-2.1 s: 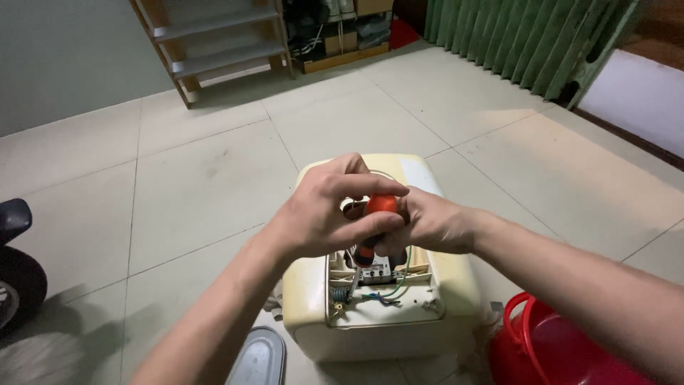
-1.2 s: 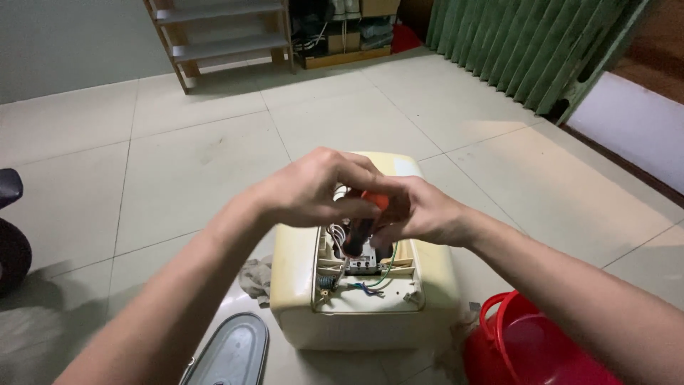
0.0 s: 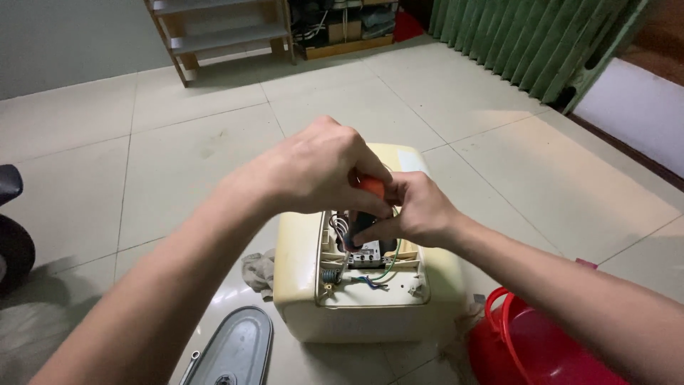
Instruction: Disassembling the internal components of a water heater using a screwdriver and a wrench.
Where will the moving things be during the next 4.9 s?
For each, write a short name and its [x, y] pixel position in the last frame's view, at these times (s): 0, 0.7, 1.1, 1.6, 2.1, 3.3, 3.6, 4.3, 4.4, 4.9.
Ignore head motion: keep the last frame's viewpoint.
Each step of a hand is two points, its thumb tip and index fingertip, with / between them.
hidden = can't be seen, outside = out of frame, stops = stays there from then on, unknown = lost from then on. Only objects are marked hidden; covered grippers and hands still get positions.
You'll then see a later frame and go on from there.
orange and black screwdriver: [358, 228] [348, 231] [351, 241] [348, 241] [354, 249] [350, 246] [358, 241] [359, 240] [366, 236] [369, 176]
left hand: [376, 209]/[383, 193] [365, 211]/[360, 204] [350, 230]/[381, 218] [360, 213]/[369, 209] [359, 215]/[369, 220] [368, 210]/[366, 208] [374, 225]/[365, 209] [378, 231]/[374, 211] [382, 229]/[377, 208] [374, 121]/[349, 117]
right hand: [360, 242]/[362, 210] [358, 245]/[351, 225] [361, 253]/[360, 224] [346, 262]/[344, 235] [355, 262]/[355, 235] [366, 249]/[367, 236] [367, 252]/[364, 231] [357, 258]/[359, 245] [363, 265]/[363, 252] [380, 284]/[359, 250]

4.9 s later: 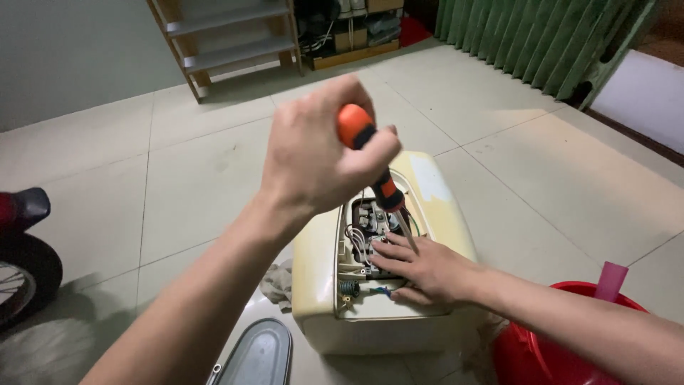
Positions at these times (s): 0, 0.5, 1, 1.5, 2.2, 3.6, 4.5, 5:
orange and black screwdriver: [384, 186] [371, 184] [388, 191] [384, 193] [372, 201] [309, 298] [299, 279] [301, 282]
left hand: [386, 131]/[361, 128] [377, 139]/[356, 140] [395, 153]/[374, 150] [385, 151]/[363, 150] [376, 162]/[363, 159] [362, 261]/[351, 257] [353, 249]/[345, 252] [354, 250]/[349, 251]
right hand: [397, 292]/[375, 258] [391, 256]/[387, 230] [383, 245]/[385, 242] [392, 242]/[389, 240] [386, 240]/[388, 241] [388, 231]/[393, 233] [387, 216]/[388, 217] [386, 214]/[387, 213]

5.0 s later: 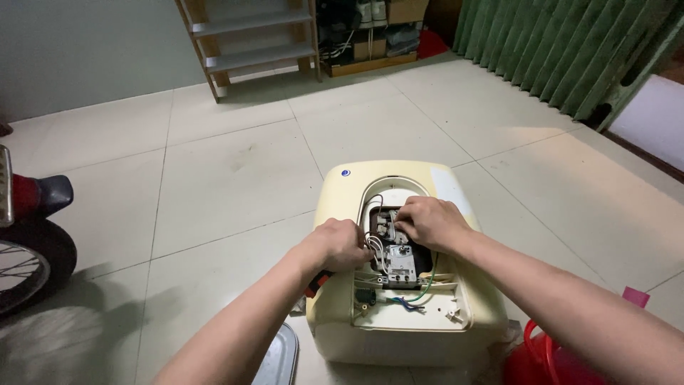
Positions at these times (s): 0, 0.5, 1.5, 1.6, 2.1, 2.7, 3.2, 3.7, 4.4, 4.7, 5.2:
orange and black screwdriver: [314, 287] [314, 287] [250, 291] [226, 309] [191, 361] outside outside [191, 380] hidden hidden hidden
silver wrench: hidden hidden outside outside outside outside outside [189, 271] [408, 173] [401, 183] [400, 186]
left hand: [367, 257]/[361, 259] [369, 258]/[360, 259] [293, 244]/[290, 251] [261, 268]/[252, 273] [218, 367]/[217, 345] outside outside [205, 275]/[213, 287] [399, 190]/[389, 176] [402, 208]/[393, 198] [401, 203]/[394, 195]
right hand: [400, 223]/[400, 222] [414, 247]/[391, 214] [413, 247]/[395, 218] [409, 243]/[395, 217] [407, 247]/[398, 220] [410, 243]/[401, 217] [407, 245]/[399, 219] [397, 241]/[391, 215] [404, 239]/[401, 222] stops

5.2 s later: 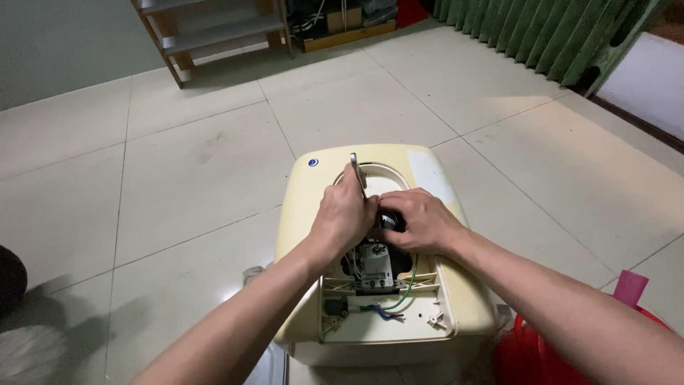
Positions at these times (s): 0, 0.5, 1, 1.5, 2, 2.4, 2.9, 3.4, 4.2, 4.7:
silver wrench: [360, 184] [362, 197] [366, 195] [370, 192] [365, 188] [373, 192] [345, 186] [367, 193] [366, 191] [358, 176]
left hand: [372, 196]/[364, 187] [376, 211]/[372, 209] [375, 211]/[379, 208] [374, 205]/[370, 211] [384, 203]/[374, 213] [378, 209]/[377, 209] [367, 204]/[361, 211] [384, 207]/[368, 214] [378, 203]/[377, 192] [365, 173]/[365, 178]

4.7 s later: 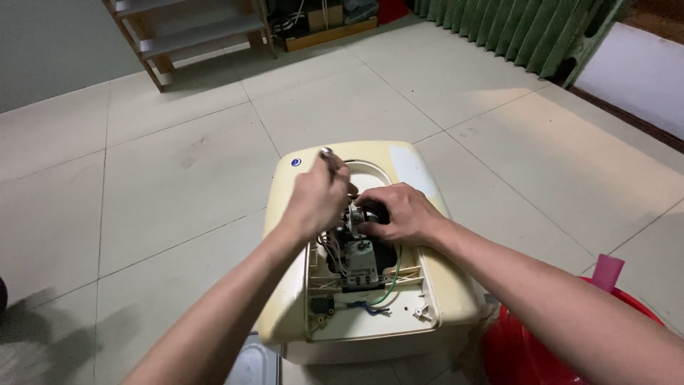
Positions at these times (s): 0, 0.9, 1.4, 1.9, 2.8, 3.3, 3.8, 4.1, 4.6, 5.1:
silver wrench: [338, 171] [298, 190] [336, 179] [348, 178] [361, 181] [356, 178] [352, 182] [355, 183] [351, 184] [347, 184]
left hand: [350, 168]/[350, 173] [304, 179]/[314, 182] [350, 181]/[352, 190] [358, 188]/[354, 188] [360, 194]/[365, 189] [358, 199]/[361, 192] [362, 200]/[356, 191] [364, 202]/[361, 193] [359, 211]/[359, 194] [358, 208]/[351, 191]
right hand: [364, 225]/[364, 209] [361, 216]/[362, 204] [375, 229]/[366, 199] [374, 230]/[367, 202] [372, 229]/[377, 199] stops

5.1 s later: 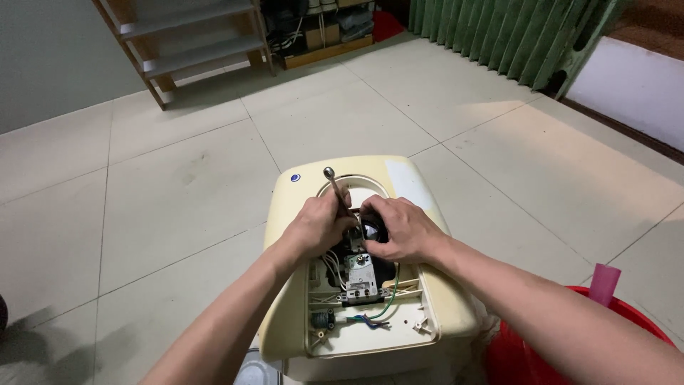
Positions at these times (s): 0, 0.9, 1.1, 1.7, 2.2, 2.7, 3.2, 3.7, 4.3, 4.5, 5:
silver wrench: [342, 199] [295, 193] [294, 193] [320, 198] [343, 195] [359, 192] [343, 192] [358, 193] [352, 191] stops
left hand: [353, 222]/[346, 206] [311, 189]/[303, 192] [311, 190]/[303, 192] [341, 212]/[329, 205] [360, 219]/[353, 206] [358, 218]/[363, 207] [357, 216]/[347, 201] [362, 214]/[361, 201] [360, 218]/[358, 203] stops
right hand: [368, 244]/[368, 212] [358, 233]/[351, 210] [358, 231]/[351, 206] [378, 235]/[374, 214] [380, 235]/[370, 210] stops

